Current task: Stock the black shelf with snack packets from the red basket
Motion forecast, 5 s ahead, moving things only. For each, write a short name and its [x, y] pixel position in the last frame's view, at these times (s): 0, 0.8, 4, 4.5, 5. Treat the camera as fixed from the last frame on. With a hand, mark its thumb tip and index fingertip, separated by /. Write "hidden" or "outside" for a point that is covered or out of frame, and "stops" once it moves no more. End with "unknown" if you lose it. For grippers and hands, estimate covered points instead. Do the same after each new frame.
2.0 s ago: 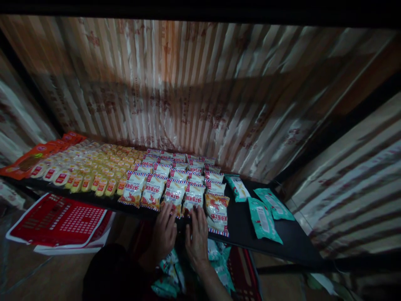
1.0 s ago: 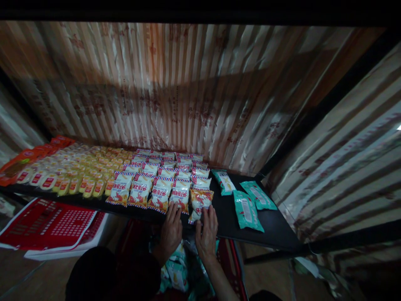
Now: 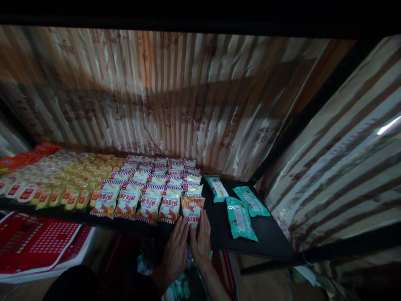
right hand: [194, 226]/[202, 211] [196, 214]/[204, 205] [216, 283]/[219, 271] [225, 287]/[228, 277] [216, 277]/[221, 270]

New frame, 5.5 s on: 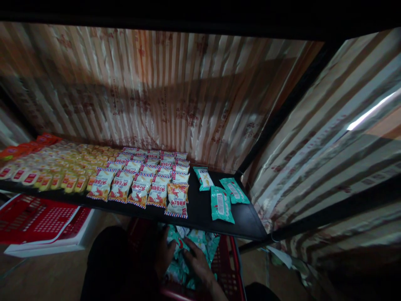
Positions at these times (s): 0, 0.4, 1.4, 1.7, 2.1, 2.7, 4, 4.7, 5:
white and orange snack packet with striped edges: hidden hidden hidden hidden hidden hidden [189, 259] [185, 250] [186, 256]
right hand: [184, 250]/[183, 240] [185, 246]/[187, 235] [206, 262]/[203, 267] [215, 261]/[211, 262] [187, 233]/[183, 227] [182, 225]/[181, 222] [199, 251]/[196, 256] [192, 254]/[186, 251] [195, 253]/[190, 257]

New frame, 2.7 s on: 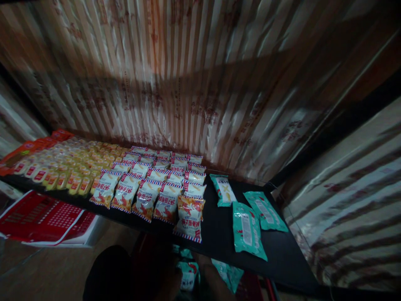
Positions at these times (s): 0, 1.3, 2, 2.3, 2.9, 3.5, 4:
white and orange snack packet with striped edges: hidden outside [196, 294] outside outside [192, 286] outside
left hand: [180, 272]/[183, 256] outside/[194, 284] [188, 277]/[191, 274] [191, 284]/[192, 284] outside [179, 278]/[181, 268] outside
right hand: [192, 245]/[191, 240] outside outside/[198, 294] outside outside outside/[209, 284] [229, 296]/[223, 279]

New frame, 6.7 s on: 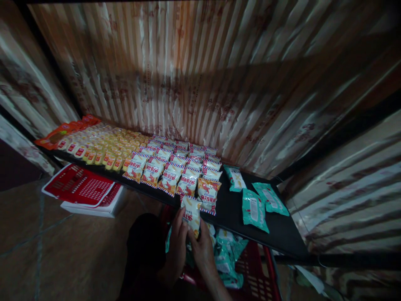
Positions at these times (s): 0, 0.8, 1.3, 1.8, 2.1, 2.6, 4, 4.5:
white and orange snack packet with striped edges: [191, 216] [189, 213] [194, 207] [186, 195] [184, 190] [187, 188] [169, 185] [170, 182]
left hand: [185, 221]/[183, 209] [186, 211]/[180, 202] [192, 206]/[186, 202] [184, 196]/[178, 190] [182, 192]/[173, 183] [184, 194]/[176, 184] [164, 188]/[159, 180] [164, 184]/[159, 176]
right hand: [190, 225]/[194, 215] [193, 220]/[193, 209] [206, 209]/[203, 203] [196, 207]/[196, 197] [189, 213]/[187, 199] [188, 215]/[187, 200] [184, 187]/[180, 178] [181, 167]/[180, 161]

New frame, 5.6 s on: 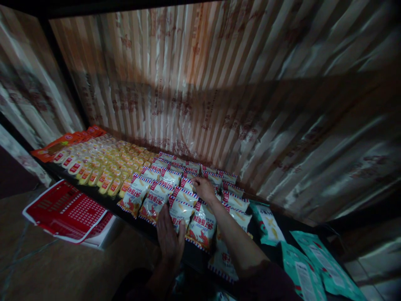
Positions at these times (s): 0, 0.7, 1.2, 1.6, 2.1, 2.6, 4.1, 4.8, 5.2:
white and orange snack packet with striped edges: [224, 258] [224, 258] [224, 258] [224, 258] [224, 258] [233, 255] [239, 295] [247, 285] [236, 251]
left hand: [180, 220]/[166, 206] [181, 215]/[170, 201] [182, 218]/[173, 201] [176, 223]/[170, 208] [182, 224]/[176, 209] [216, 286]/[219, 263] outside/[216, 291] [238, 289]/[230, 265] [228, 265]/[224, 245]
right hand: [195, 183]/[191, 183] [196, 179]/[191, 177] [203, 212]/[200, 201] [194, 232]/[191, 214] [211, 251]/[209, 231] [239, 268]/[246, 254] outside/[253, 288] [265, 283]/[249, 275] [248, 249]/[240, 248]

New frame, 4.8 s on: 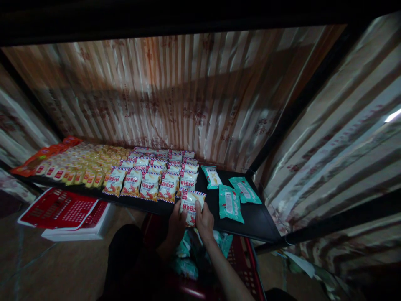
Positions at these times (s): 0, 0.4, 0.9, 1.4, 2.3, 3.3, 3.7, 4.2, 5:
white and orange snack packet with striped edges: [191, 207] [188, 194] [188, 193] [188, 192] [185, 197] stops
teal snack packet: [230, 203] [230, 203] [230, 203] [230, 203] [230, 203] [226, 211] [228, 226] [219, 252] [211, 256]
left hand: [185, 209]/[183, 201] [182, 202]/[180, 192] [185, 203]/[185, 191] [185, 204]/[185, 190] [189, 252]/[198, 247] [221, 236]/[225, 225] [221, 246]/[222, 235] [208, 274]/[211, 264] outside/[208, 299]
right hand: [198, 201]/[196, 205] [193, 190]/[194, 194] [195, 191]/[197, 186] [193, 192]/[197, 187] [207, 245]/[204, 239] [229, 223]/[230, 216] [230, 245]/[229, 239] [221, 273]/[217, 269] [213, 281]/[211, 273]

